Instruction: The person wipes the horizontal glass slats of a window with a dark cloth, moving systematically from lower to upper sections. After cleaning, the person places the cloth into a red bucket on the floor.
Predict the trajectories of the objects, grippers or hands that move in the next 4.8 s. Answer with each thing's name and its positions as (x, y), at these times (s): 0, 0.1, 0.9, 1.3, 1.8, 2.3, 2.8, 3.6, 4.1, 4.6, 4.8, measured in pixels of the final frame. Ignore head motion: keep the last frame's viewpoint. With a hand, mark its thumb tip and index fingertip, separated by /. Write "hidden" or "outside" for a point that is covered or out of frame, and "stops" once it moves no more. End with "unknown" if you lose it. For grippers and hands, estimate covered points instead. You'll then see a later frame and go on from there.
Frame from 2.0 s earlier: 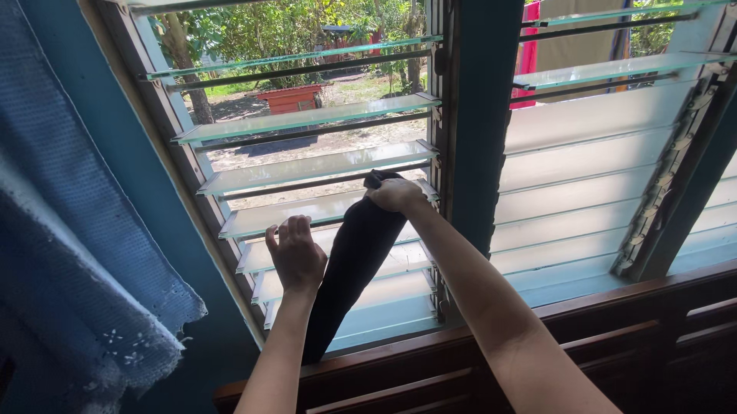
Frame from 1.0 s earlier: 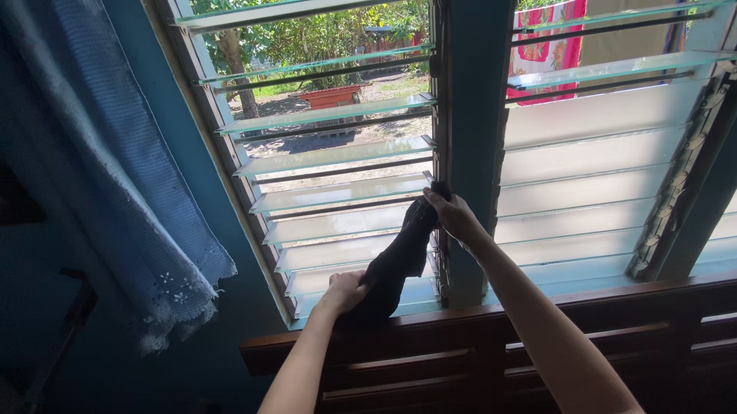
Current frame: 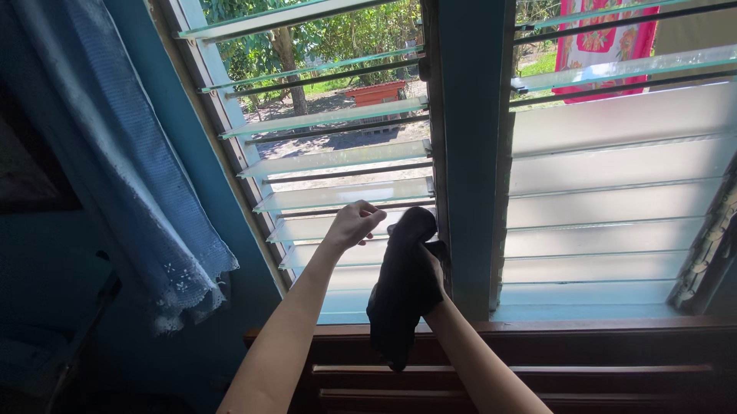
dark cloth: (402, 282) (408, 272) (385, 238) (379, 260) (368, 230) (281, 250) (283, 250) (308, 221) (307, 220) (303, 217) (301, 220)
left hand: (381, 216)/(374, 215) (368, 212)/(361, 196) (333, 220)/(341, 207) (336, 224)/(343, 212) (317, 216)/(324, 204) (248, 227)/(255, 211) (265, 200)/(260, 175) (256, 206)/(258, 178) (251, 209)/(246, 182) stops
right hand: (411, 239)/(391, 241) (420, 234)/(405, 230) (397, 196)/(379, 196) (426, 211)/(408, 205) (400, 203)/(380, 195) (304, 211)/(285, 203) (277, 203)/(280, 189) (278, 163)/(292, 164) (299, 179)/(282, 174) (254, 186)/(262, 171) (265, 193)/(278, 171)

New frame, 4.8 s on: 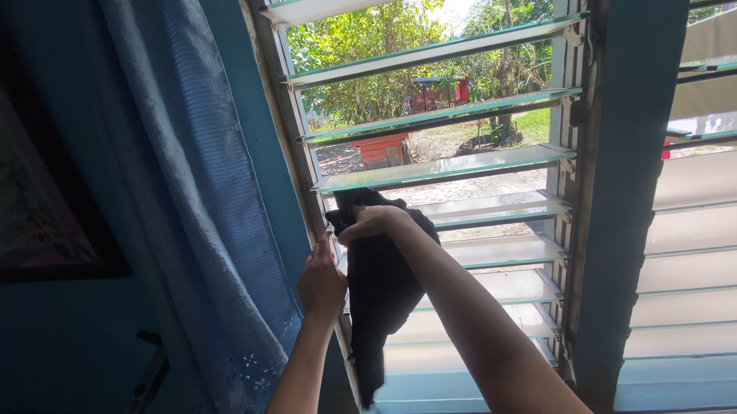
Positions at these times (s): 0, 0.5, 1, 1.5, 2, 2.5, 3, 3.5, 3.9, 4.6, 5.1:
dark cloth: (380, 276) (387, 270) (380, 277) (371, 281) (357, 288) (367, 282) (365, 281) (367, 287) (365, 283) (494, 295) (489, 349)
left hand: (332, 260)/(327, 232) (327, 266)/(320, 230) (330, 268)/(318, 230) (330, 267)/(322, 229) (323, 268)/(313, 224) (328, 274)/(316, 226) (322, 272)/(315, 229) (320, 274)/(317, 229) (325, 269)/(318, 224) (375, 288)/(359, 246) (441, 339)/(419, 282)
right hand: (343, 245)/(347, 220) (362, 213)/(370, 201) (344, 247)/(346, 202) (326, 208)/(332, 216) (323, 207)/(319, 202) (329, 213)/(315, 205) (359, 213)/(340, 207) (327, 217)/(328, 218) (350, 205)/(352, 203) (461, 207)/(461, 208) (495, 271)/(469, 257)

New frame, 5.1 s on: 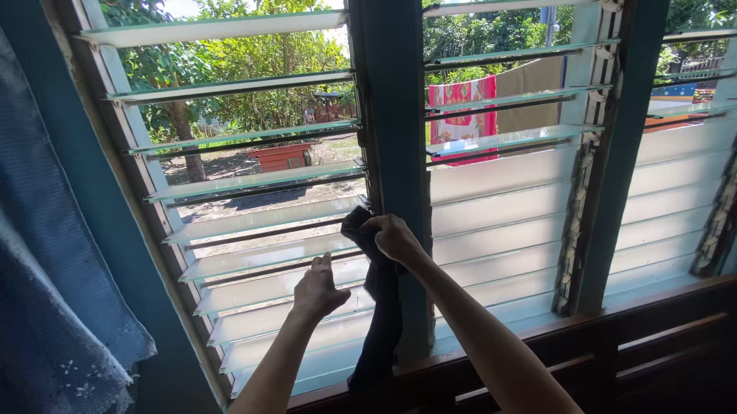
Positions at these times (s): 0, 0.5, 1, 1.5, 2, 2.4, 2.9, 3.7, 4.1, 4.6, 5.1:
dark cloth: (382, 293) (392, 297) (362, 267) (363, 260) (358, 245) (378, 248) (374, 255) (239, 278) (305, 237) (301, 262) (323, 261)
left hand: (346, 292)/(325, 250) (345, 273)/(353, 280) (324, 237)/(318, 226) (311, 236)/(309, 209) (324, 217)/(323, 199) (319, 217)/(318, 201) (318, 224)/(315, 208) (209, 255)/(212, 236) (249, 244)/(241, 220) (245, 249)/(243, 224) (263, 251)/(261, 227)
right hand: (383, 233)/(363, 224) (405, 248)/(393, 241) (395, 221)/(360, 225) (399, 218)/(393, 210) (387, 205)/(383, 196) (412, 182)/(400, 174) (402, 190)/(389, 181) (267, 218)/(245, 218) (263, 206)/(264, 191) (247, 225)/(254, 202) (347, 210)/(336, 179)

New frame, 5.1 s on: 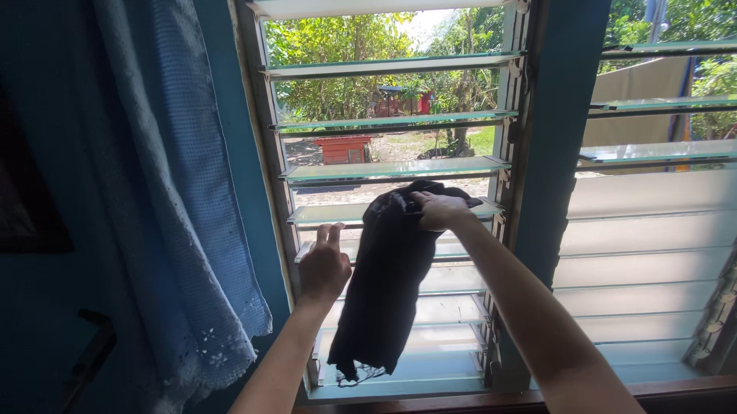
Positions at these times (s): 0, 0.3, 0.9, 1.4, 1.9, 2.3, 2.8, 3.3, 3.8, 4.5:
dark cloth: (387, 274) (445, 265) (438, 306) (413, 286) (355, 326) (369, 351) (433, 341) (543, 363) (560, 380) (624, 330)
set of frosted glass louvre slats: (424, 279) (424, 279) (424, 279) (424, 279) (424, 279) (424, 279) (424, 279) (424, 279) (424, 279) (398, 282)
left hand: (337, 253)/(339, 228) (357, 256)/(356, 231) (377, 268)/(376, 245) (334, 264)/(335, 247) (299, 279)/(296, 269) (322, 314)/(318, 296) (368, 325)/(365, 307) (480, 394)/(467, 348) (521, 364)/(521, 351) (493, 354)/(478, 346)
right hand: (422, 224)/(412, 190) (461, 215)/(451, 186) (449, 280)/(443, 250) (399, 246)/(400, 225) (333, 284)/(313, 268) (337, 323)/(327, 307) (453, 300)/(445, 294) (568, 338)/(551, 329) (580, 369)/(566, 368) (658, 320)/(622, 304)

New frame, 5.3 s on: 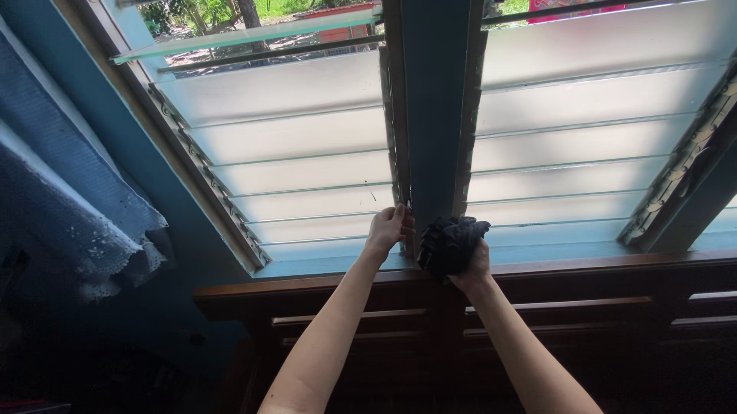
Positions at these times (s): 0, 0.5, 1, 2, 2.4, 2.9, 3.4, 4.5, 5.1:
dark cloth: (449, 246) (448, 239) (429, 255) outside outside outside hidden outside outside
left hand: (401, 205)/(410, 216) (387, 175)/(394, 189) (318, 236)/(333, 240) outside outside outside outside outside outside
right hand: (467, 224)/(450, 225) (468, 211)/(447, 211) (454, 220)/(437, 224) outside outside outside outside outside outside

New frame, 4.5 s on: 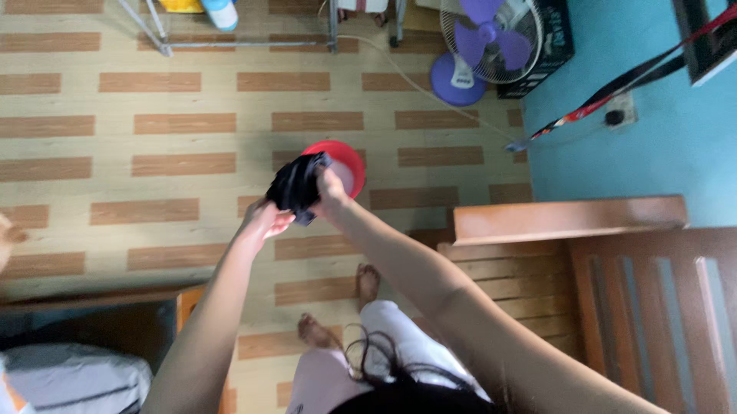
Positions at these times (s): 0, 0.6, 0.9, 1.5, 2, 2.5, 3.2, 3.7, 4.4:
dark cloth: (297, 186) (319, 172) (325, 181) (335, 166) (338, 149) (334, 132) (345, 178) (322, 179) (322, 179)
left hand: (277, 200)/(284, 201) (294, 208)/(300, 206) (303, 211)/(307, 210) (302, 213)/(308, 213) (301, 214)/(306, 213) (304, 217)/(309, 214) (302, 219)/(308, 217) (284, 212)/(290, 210) (262, 156)/(267, 151)
right hand: (313, 165)/(296, 166) (326, 168)/(320, 172) (332, 179)/(329, 183) (340, 169)/(346, 163) (349, 153)/(356, 150) (354, 143)/(357, 138) (356, 187)/(361, 179) (353, 187)/(352, 183) (348, 195)/(350, 186)

